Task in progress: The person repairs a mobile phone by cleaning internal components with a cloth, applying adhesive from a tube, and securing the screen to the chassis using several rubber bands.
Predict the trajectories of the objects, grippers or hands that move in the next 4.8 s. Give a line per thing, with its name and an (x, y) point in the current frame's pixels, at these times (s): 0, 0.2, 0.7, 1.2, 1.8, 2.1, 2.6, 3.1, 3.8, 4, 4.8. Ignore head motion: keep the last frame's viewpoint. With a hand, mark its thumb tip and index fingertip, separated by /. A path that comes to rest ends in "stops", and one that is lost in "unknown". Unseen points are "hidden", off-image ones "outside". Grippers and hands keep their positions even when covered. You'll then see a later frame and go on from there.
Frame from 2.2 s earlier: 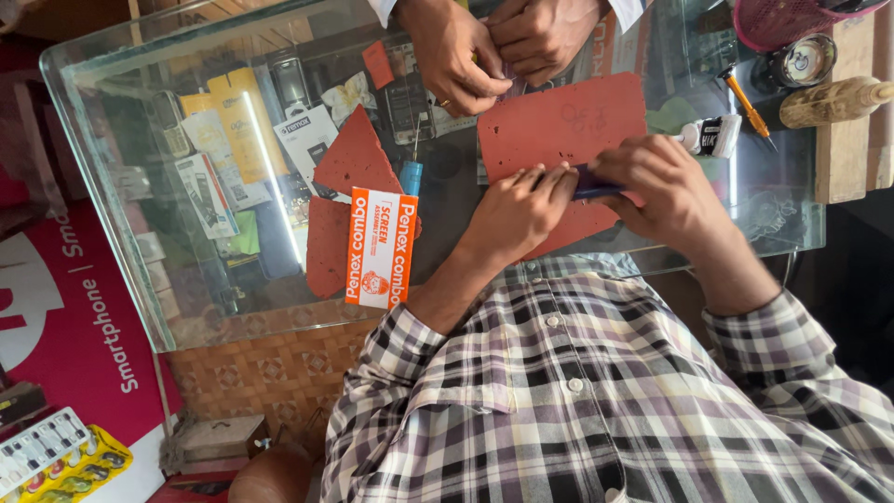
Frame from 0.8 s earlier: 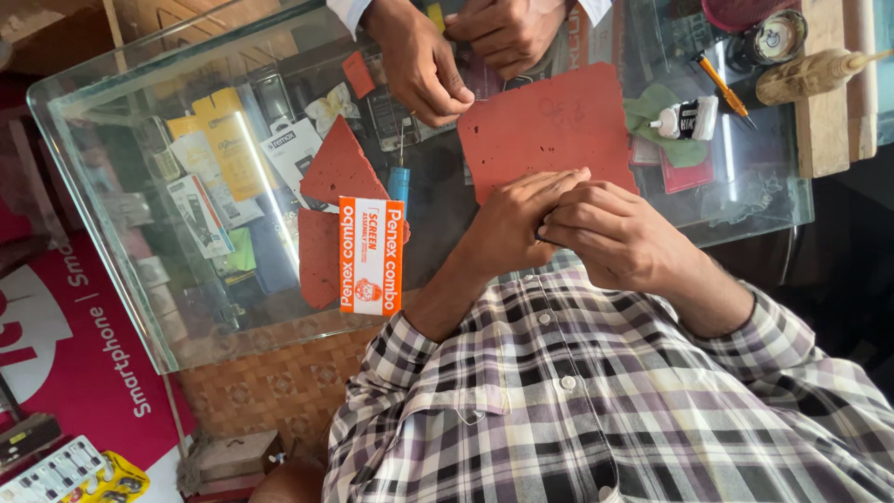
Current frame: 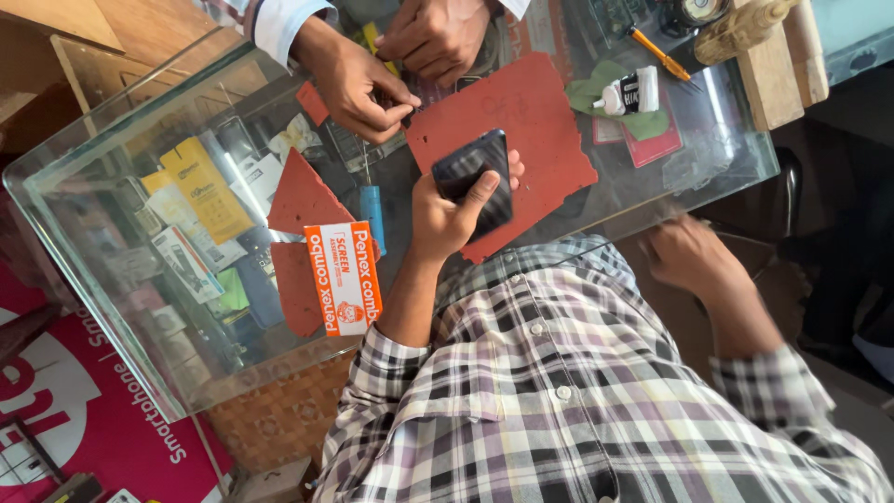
dark blue smartphone: (475, 182) (485, 186) (490, 177) (487, 172) (480, 184) (475, 189) (487, 230) (371, 415) (415, 322) (439, 287) (413, 249)
bunch of colored rubber bands: hidden hidden hidden hidden hidden (674, 236) (571, 145) (525, 162) (518, 174) stops
left hand: (496, 175)/(502, 157) (494, 160)/(506, 151) (497, 155)/(506, 137) (495, 151)/(504, 136) (488, 160)/(498, 143) (481, 165)/(495, 151) (489, 246)/(483, 228) (380, 408)/(388, 386) (421, 322)/(433, 281) (445, 284)/(466, 254) (407, 242)/(433, 215)
right hand: (640, 240)/(646, 224) (623, 146)/(634, 122) (600, 72)/(610, 67) (606, 91)/(613, 88) (611, 187)/(624, 167) (678, 262)/(684, 248) (591, 157)/(585, 146) (553, 154)/(545, 144) (502, 212)/(505, 215) (497, 211)/(497, 212) (612, 192)/(609, 219)

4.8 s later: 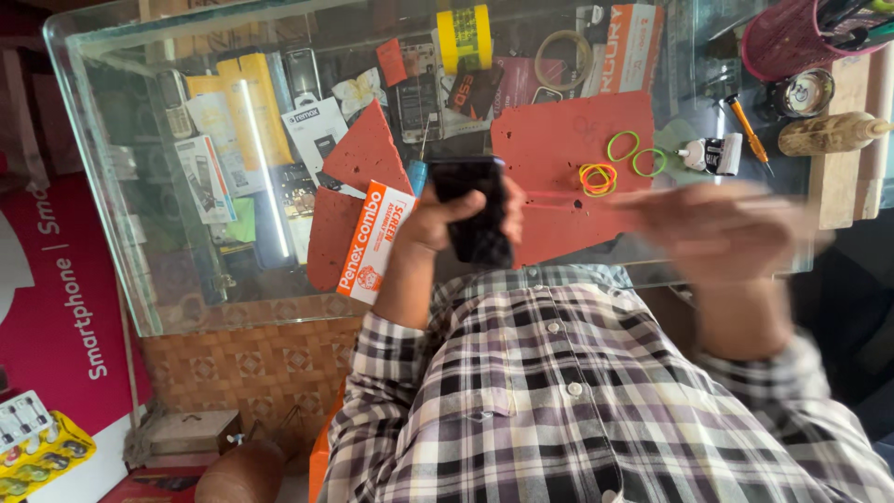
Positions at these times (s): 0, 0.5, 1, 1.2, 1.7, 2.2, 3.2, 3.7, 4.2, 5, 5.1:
dark blue smartphone: (472, 210) (554, 220) (578, 231) (524, 202) (591, 235) (582, 229) (482, 181) (519, 193) (507, 189) (506, 203) (508, 204)
pink rubber band: (559, 203) (581, 223) (570, 233) (540, 191) (580, 230) (570, 224) (464, 144) (517, 163) (501, 159) (512, 178) (515, 176)
left hand: (472, 201)/(500, 184) (568, 237)/(580, 227) (566, 247)/(555, 241) (520, 205)/(536, 207) (566, 222)/(555, 248) (563, 246)/(564, 219) (477, 172)/(509, 140) (531, 199)/(546, 167) (520, 195)/(541, 170) (526, 204)/(532, 197) (527, 204)/(532, 199)
right hand: (686, 208)/(673, 233) (575, 225)/(587, 186) (581, 249)/(585, 208) (645, 236)/(666, 222) (583, 247)/(584, 192) (586, 239)/(601, 209) (599, 182)/(602, 175) (590, 172)/(595, 166) (595, 164)/(606, 170) (607, 168)/(619, 173) (604, 170)/(616, 176)

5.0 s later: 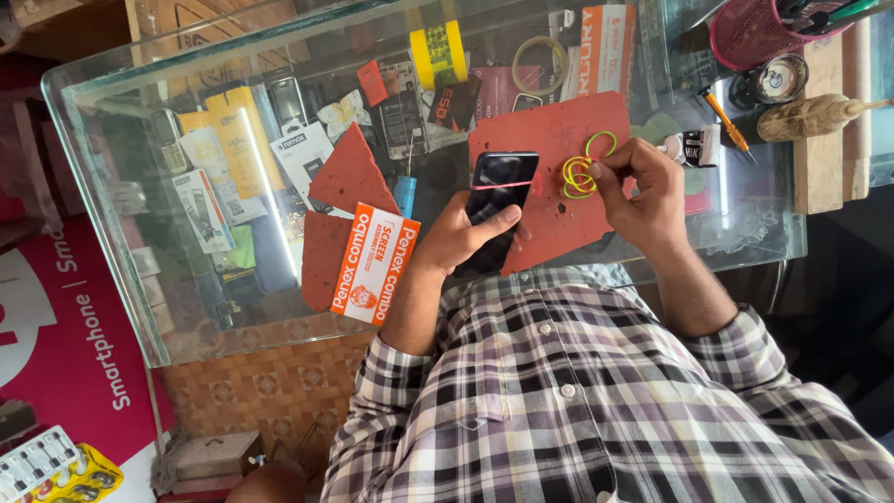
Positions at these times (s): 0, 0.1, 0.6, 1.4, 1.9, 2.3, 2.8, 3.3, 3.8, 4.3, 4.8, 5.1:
dark blue smartphone: (496, 210) (499, 210) (506, 204) (497, 199) (550, 259) (585, 248) (526, 228) (582, 232) (473, 198) (511, 215) (419, 215) (510, 219)
pink rubber band: (500, 184) (503, 182) (503, 174) (462, 179) (493, 265) (505, 233) (519, 193) (490, 174) (464, 157) (510, 185) (409, 188) (494, 197)
pink rubber band: hidden hidden (554, 179) (609, 215) (617, 228) (581, 240) (540, 280) (575, 250) (484, 244) (515, 260) (437, 252) (529, 259)
yellow-green rubber band: hidden hidden hidden hidden hidden hidden hidden hidden (580, 178) (564, 184) (636, 195) (612, 222)
left hand: (515, 209)/(522, 202) (517, 209)/(523, 203) (506, 211)/(545, 188) (508, 207)/(516, 165) (508, 197)/(530, 170) (579, 262)/(574, 246) (504, 209)/(546, 204) (555, 226)/(550, 261) (415, 158)/(492, 164) (487, 208)/(528, 177) (397, 204)/(455, 194) (515, 225)/(528, 183)
right hand: (594, 166)/(606, 171) (591, 169)/(604, 174) (572, 180)/(577, 182) (576, 245)/(592, 191) (603, 251)/(605, 238) (585, 265)/(593, 234) (765, 172)/(766, 117) (576, 250)/(566, 224) (587, 197)/(588, 183) (577, 189)/(579, 193) (807, 183)/(759, 184) (582, 258)/(587, 202)

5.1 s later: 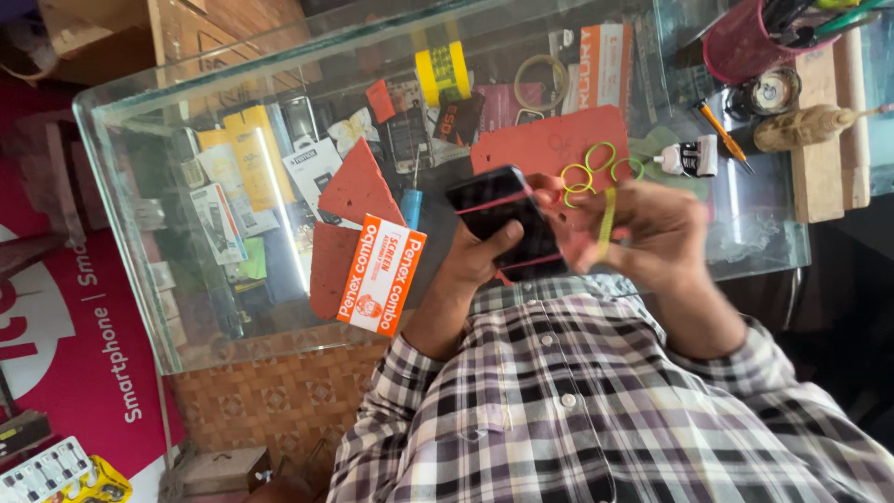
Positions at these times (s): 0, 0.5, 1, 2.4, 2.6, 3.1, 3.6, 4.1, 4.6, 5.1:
dark blue smartphone: (508, 224) (537, 243) (575, 241) (575, 258) (556, 236) (542, 201) (557, 244) (554, 238) (553, 218) (533, 231)
pink rubber band: (493, 203) (518, 243) hidden (591, 254) (578, 216) (550, 164) (570, 226) (574, 216) (615, 210) hidden
pink rubber band: (528, 263) hidden hidden hidden (513, 283) (521, 260) (521, 282) (520, 277) (495, 224) (508, 219)
yellow-green rubber band: (606, 224) (590, 231) (573, 231) (560, 266) (551, 243) (537, 206) (550, 253) (547, 245) (557, 221) (549, 234)
left hand: (514, 229)/(526, 188) (520, 218)/(532, 182) (595, 249)/(565, 253) (558, 277)/(551, 280) (518, 210)/(568, 229) (488, 190)/(517, 186) (533, 200)/(582, 235) (517, 183)/(579, 226) (517, 242)/(521, 214) (531, 226)/(522, 217)
right hand: (578, 260)/(582, 205) (589, 244)/(583, 228) (587, 259)/(581, 217) (581, 279)/(571, 244) (628, 226)/(619, 184) (577, 225)/(582, 217) (604, 237)/(600, 184) (608, 238)/(599, 178) (595, 223)/(618, 192) (537, 259)/(549, 187)

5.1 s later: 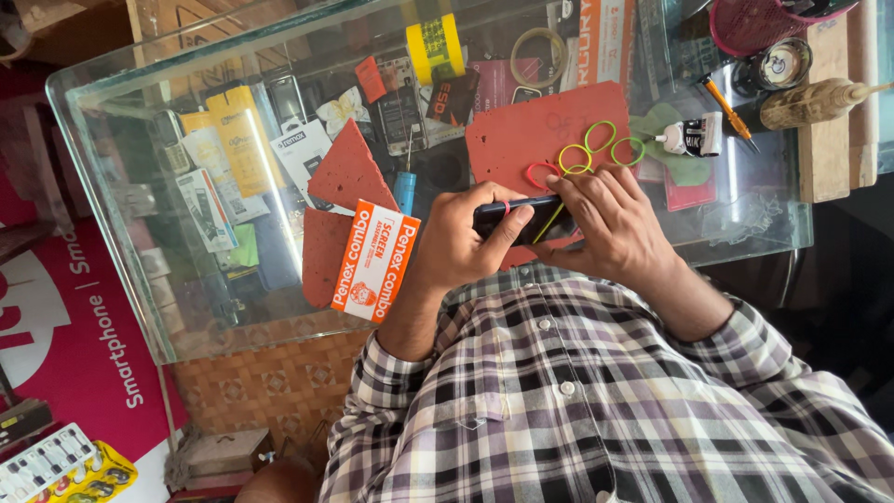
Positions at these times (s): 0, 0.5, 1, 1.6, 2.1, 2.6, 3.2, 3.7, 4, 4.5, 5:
dark blue smartphone: (531, 219) (526, 205) (492, 191) (518, 191) (482, 182) (546, 178) (499, 183) (510, 197) (507, 192) (456, 168) (476, 185)
pink rubber band: hidden hidden hidden hidden (528, 201) (570, 166) (511, 204) (508, 198) (506, 195) (503, 190) (495, 213)
pink rubber band: (506, 207) (507, 186) hidden hidden (429, 156) (492, 205) hidden hidden hidden (407, 143) (473, 163)
yellow-green rubber band: (548, 222) (546, 208) (502, 195) (490, 189) (481, 185) (531, 188) (513, 191) (487, 182) (474, 177) (453, 169) (487, 188)
green rubber band: (599, 136) (599, 136) (597, 139) (526, 185) (492, 169) (540, 177) hidden hidden hidden (450, 192) (476, 209)
red-pink rubber band: (541, 175) (541, 175) (541, 175) hidden hidden hidden (544, 175) (561, 174) (520, 188) (461, 177) (480, 194)
left hand: (529, 214)/(520, 205) (513, 193)/(506, 187) (492, 172)/(489, 160) (526, 195)/(525, 164) (407, 139)/(411, 145) (421, 172)/(462, 154) (499, 182)/(489, 168) (527, 198)/(514, 158) (513, 188)/(497, 170) (373, 142)/(382, 145) (467, 157)/(457, 142)
right hand: (535, 248)/(548, 174) (529, 239)/(554, 161) (599, 163)/(596, 149) (543, 190)/(548, 184) (580, 195)/(588, 191) (585, 184)/(587, 171) (564, 191)/(556, 171) (585, 177)/(586, 181) (563, 194)/(567, 187) (554, 205)/(562, 199) (579, 199)/(577, 190)

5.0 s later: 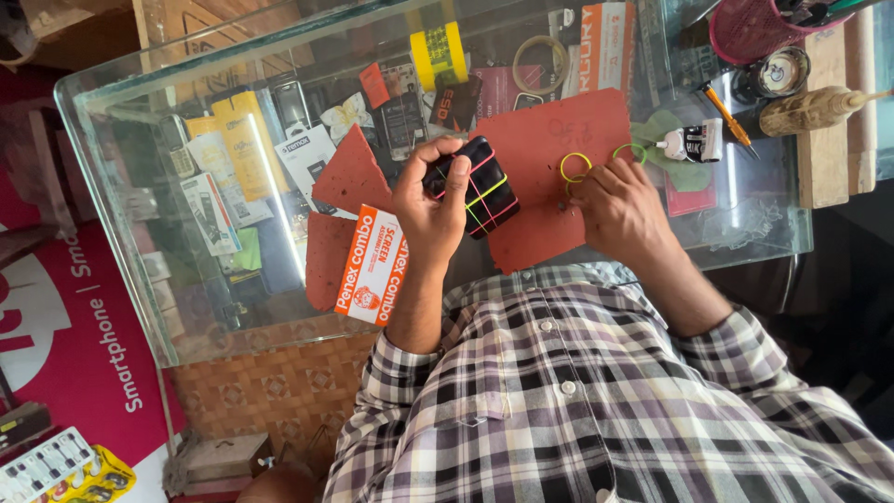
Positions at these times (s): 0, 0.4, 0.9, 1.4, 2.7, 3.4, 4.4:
dark blue smartphone: (475, 189) (499, 194) (461, 188) (485, 182) (507, 187) (506, 193) (509, 183)
pink rubber band: (494, 217) (498, 217) (501, 218) (523, 213) (528, 243) (527, 250) (529, 238)
pink rubber band: (472, 166) (448, 162) (420, 157) (444, 148) (493, 145) (495, 152) (493, 137)
yellow-green rubber band: (486, 191) (473, 191) (458, 190) (479, 183) (511, 195) (512, 201) (510, 186)
green rubber band: (475, 212) (465, 211) (454, 210) (474, 203) (490, 196) (490, 200) (491, 191)
red-pink rubber band: (479, 197) (471, 197) (462, 198) (485, 192) (507, 187) (507, 193) (509, 184)
yellow-green rubber band: hidden (547, 171) (475, 174) (494, 173) (524, 175) (527, 184) (528, 175)
left hand: (467, 160)/(457, 146) (521, 189)/(509, 161) (405, 145)/(400, 131) (423, 137)/(422, 127) (423, 155)/(461, 127) (426, 140)/(499, 117) (433, 126)/(481, 107)
right hand: (578, 202)/(576, 193) (569, 172)/(572, 172) (571, 216)/(570, 210) (561, 217)/(562, 190) (546, 257)/(537, 198) (554, 268)/(541, 206) (543, 267)/(544, 184)

